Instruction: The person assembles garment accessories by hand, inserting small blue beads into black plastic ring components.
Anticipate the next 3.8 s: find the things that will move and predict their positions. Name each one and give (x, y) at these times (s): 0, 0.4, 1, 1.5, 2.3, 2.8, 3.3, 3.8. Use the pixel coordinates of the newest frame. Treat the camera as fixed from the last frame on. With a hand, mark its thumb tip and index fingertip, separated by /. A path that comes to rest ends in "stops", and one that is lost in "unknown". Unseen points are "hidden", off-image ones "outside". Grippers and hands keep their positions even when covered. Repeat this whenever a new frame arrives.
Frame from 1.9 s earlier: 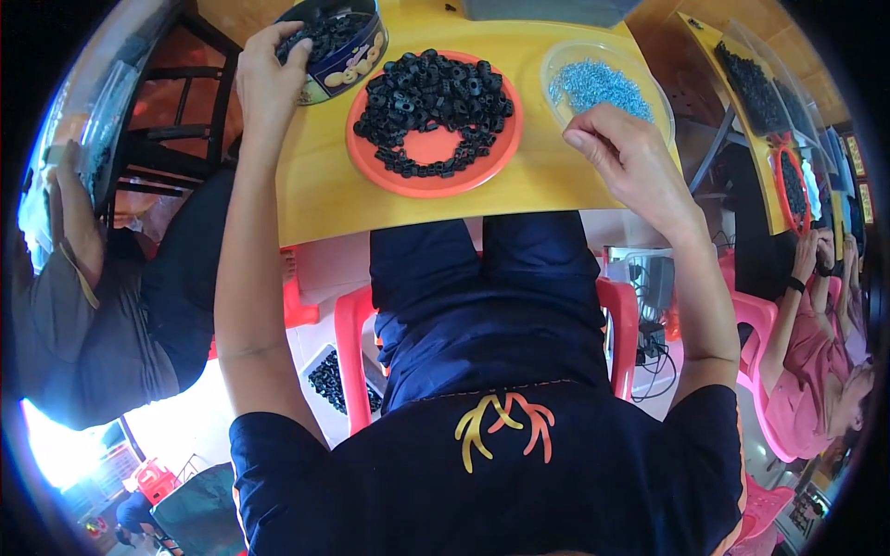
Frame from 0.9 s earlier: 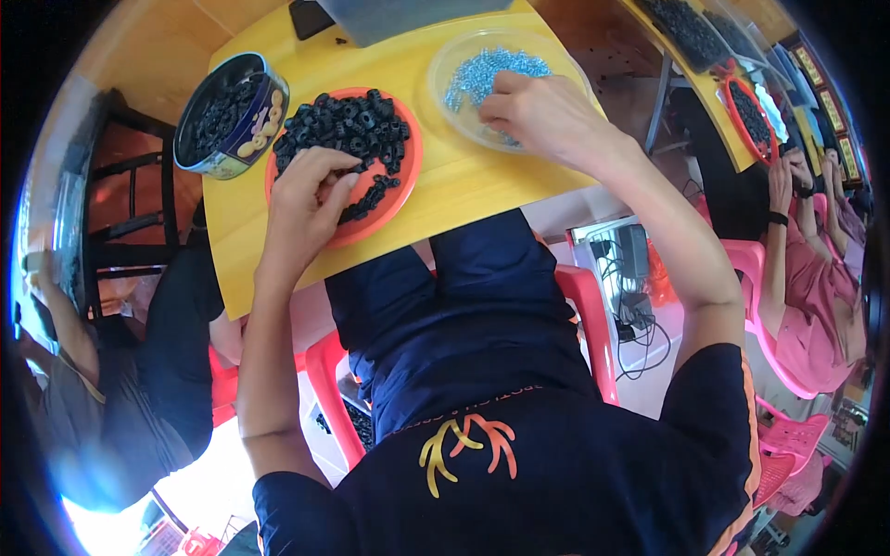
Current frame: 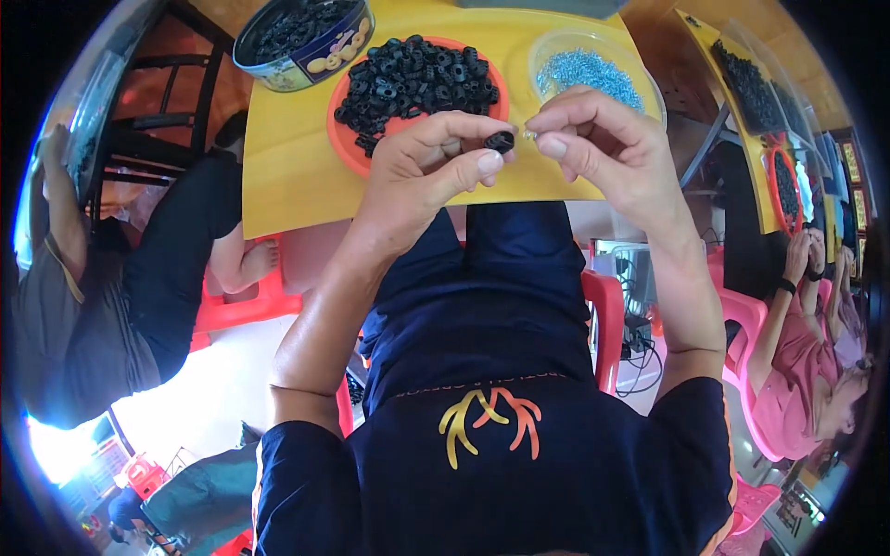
black plastic ring housing: (501, 140) (502, 178) (455, 228) (428, 208) (432, 139) (439, 138) (440, 140) (444, 145)
small black plastic insert: hidden hidden hidden hidden (457, 114) (458, 117) (455, 127) (457, 138)
left hand: (495, 157)/(503, 124) (494, 188)/(497, 166) (450, 242)/(453, 222) (422, 221)/(426, 205) (431, 154)/(430, 134) (430, 149)/(431, 127) (435, 149)/(434, 133) (439, 154)/(441, 137)
right hand: (551, 146)/(538, 123) (526, 181)/(529, 164) (482, 142)/(485, 127) (466, 144)/(467, 135) (470, 109)/(451, 86) (469, 120)/(455, 99) (469, 132)/(459, 112) (472, 147)/(467, 125)

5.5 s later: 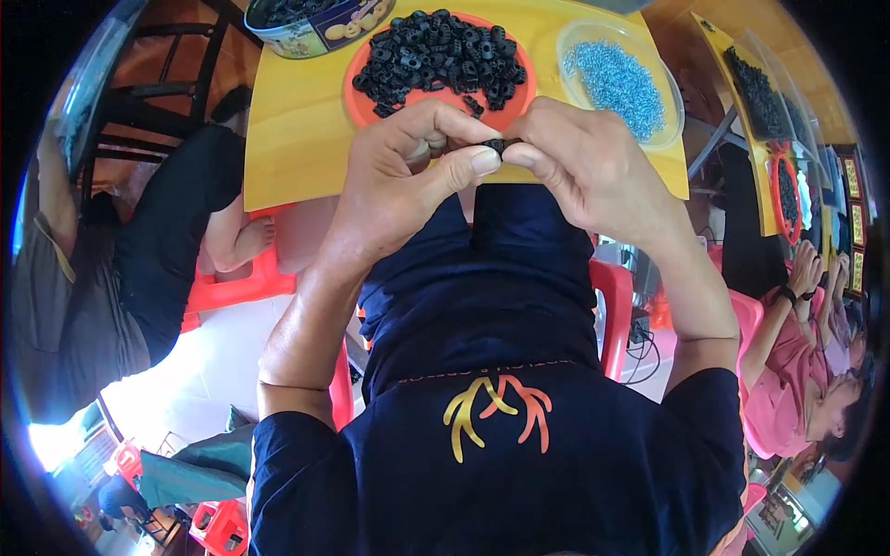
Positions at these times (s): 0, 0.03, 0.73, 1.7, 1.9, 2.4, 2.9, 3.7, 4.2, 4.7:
black plastic ring housing: (494, 146) (493, 145) (500, 139) (495, 131) (494, 127) (510, 130) outside hidden hidden hidden
small black plastic insert: (510, 143) (510, 142) (512, 136) (516, 128) (515, 124) hidden hidden hidden hidden hidden
black plastic ring housing: hidden hidden hidden hidden hidden hidden hidden hidden (465, 76) (482, 103)
left hand: (492, 156)/(492, 139) (491, 155)/(493, 138) (488, 151)/(492, 140) (487, 137)/(491, 121) (488, 134)/(491, 116) (509, 142)/(508, 127) outside (402, 105)/(404, 88) (449, 98)/(450, 73) (472, 122)/(472, 93)
right hand: (509, 161)/(532, 149) (510, 160)/(535, 150) (516, 155)/(541, 153) (538, 107)/(517, 154) (550, 103)/(531, 147) (523, 130)/(542, 127) (566, 75)/(568, 67) (479, 77)/(463, 62) (493, 79)/(478, 61) (500, 107)/(488, 90)

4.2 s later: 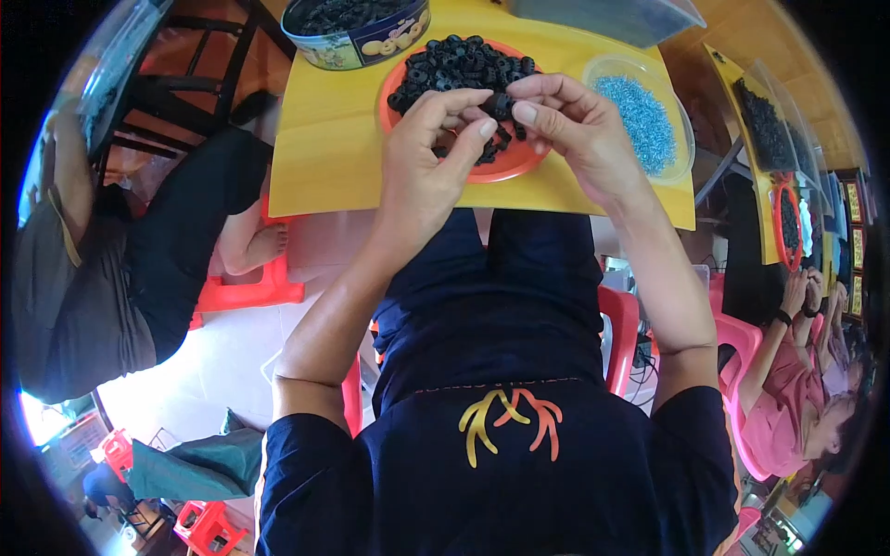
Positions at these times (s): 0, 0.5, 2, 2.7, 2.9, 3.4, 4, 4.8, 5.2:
black plastic ring housing: (499, 106) (514, 133) (507, 161) (519, 154) (539, 153) (566, 132) (613, 98) (601, 102) (593, 101)
small blue metallic bead: hidden hidden hidden (611, 84) (619, 85) (612, 95) (630, 86) (643, 82) (632, 90)
left hand: (482, 125)/(484, 101) (503, 150)/(506, 123) (503, 170)/(498, 155) (513, 162)/(511, 147) (532, 160)/(533, 145) (556, 135)/(557, 127) (599, 99)/(606, 90) (592, 104)/(595, 93) (582, 103)/(584, 91)
right hand: (525, 111)/(511, 92) (531, 139)/(520, 121) (599, 115)/(600, 111) (621, 90)/(609, 79) (630, 92)/(613, 83) (618, 100)/(610, 96) (638, 89)/(631, 97) (655, 84)/(639, 95) (642, 93)/(632, 98)

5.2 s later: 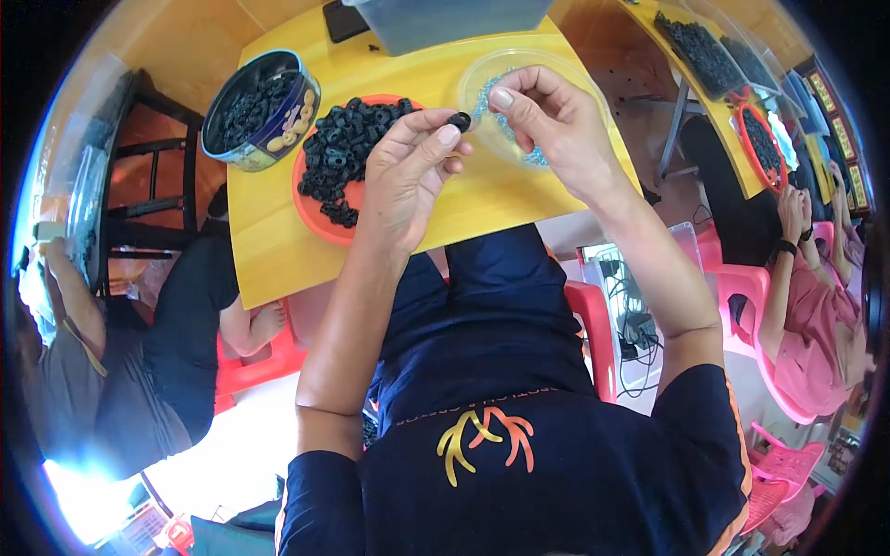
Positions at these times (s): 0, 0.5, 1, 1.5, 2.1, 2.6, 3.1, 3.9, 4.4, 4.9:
black plastic ring housing: (459, 122) (446, 147) (264, 200) (301, 209) (323, 209) (359, 192) (375, 184) (388, 199) (396, 212) (398, 239)
small black plastic insert: hidden hidden hidden hidden (374, 193) (371, 183) (388, 177) (397, 191) (403, 209) (405, 236)
left hand: (446, 130)/(449, 115) (433, 156)/(437, 140) (259, 215)/(261, 195) (293, 223)/(294, 204) (318, 222)/(320, 203) (351, 205)/(351, 185) (369, 197)/(367, 177) (389, 208)/(384, 196) (392, 219)/(390, 205) (398, 244)/(395, 232)
right hand: (498, 92)/(498, 99) (459, 147)/(453, 130) (418, 148)/(407, 139) (397, 188)/(395, 178) (384, 196)/(380, 180) (382, 188)/(366, 173) (403, 179)/(386, 163) (411, 200)/(407, 186) (419, 208)/(416, 201) (414, 234)/(427, 223)

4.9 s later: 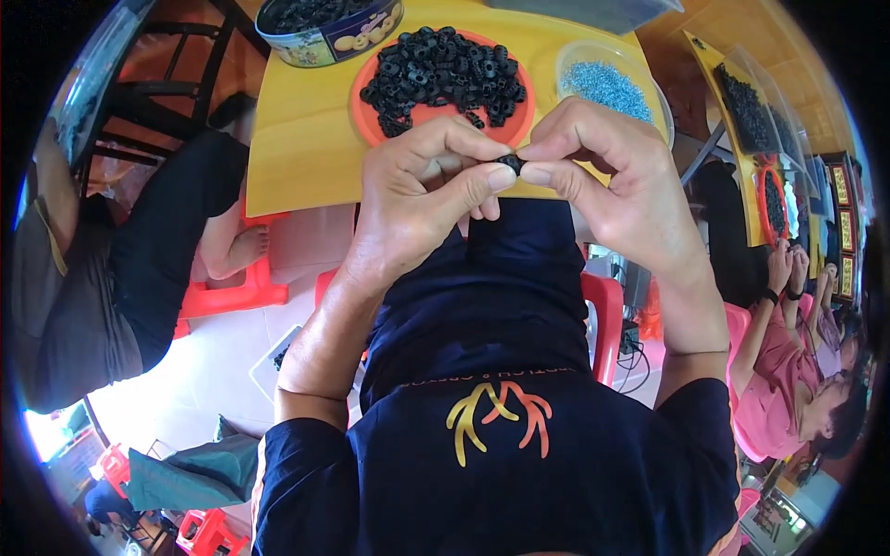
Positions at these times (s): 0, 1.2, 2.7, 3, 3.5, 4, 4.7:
black plastic ring housing: (508, 164) (472, 130) (500, 156) (501, 158) (504, 169) (494, 164) (471, 103)
left hand: (503, 169)/(501, 157) (470, 140)/(470, 121) (497, 161)/(496, 146) (494, 163)/(493, 144) (497, 175)/(499, 156) (488, 169)/(493, 158) (456, 107)/(460, 88)
right hand: (534, 164)/(547, 158) (495, 134)/(494, 129) (522, 171)/(534, 169) (518, 175)/(534, 167) (522, 193)/(545, 182) (507, 171)/(525, 173) (548, 135)/(543, 147)

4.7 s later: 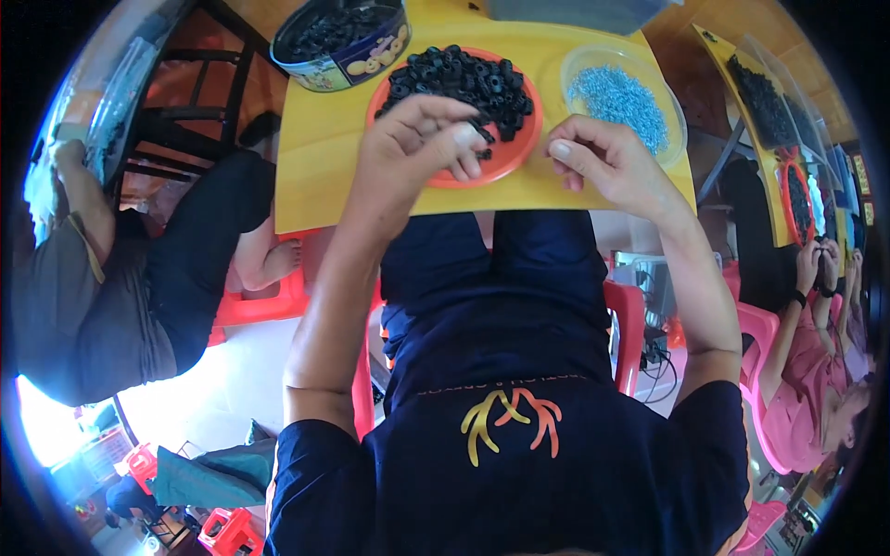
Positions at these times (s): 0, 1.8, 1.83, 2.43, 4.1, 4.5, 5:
black plastic ring housing: hidden (484, 105) (486, 107) (505, 153) (398, 172) (405, 175) (415, 173)
left hand: (462, 127)/(466, 108) (487, 113)/(481, 98) (488, 117)/(481, 102) (507, 160)/(505, 140) (404, 188)/(401, 170) (407, 187)/(405, 169) (416, 185)/(415, 167)
right hand: (555, 148)/(553, 159) (621, 138)/(623, 134) (627, 131)/(628, 128) (583, 109)/(584, 104) (509, 140)/(502, 129) (488, 147)/(485, 136) (482, 148)/(476, 134)

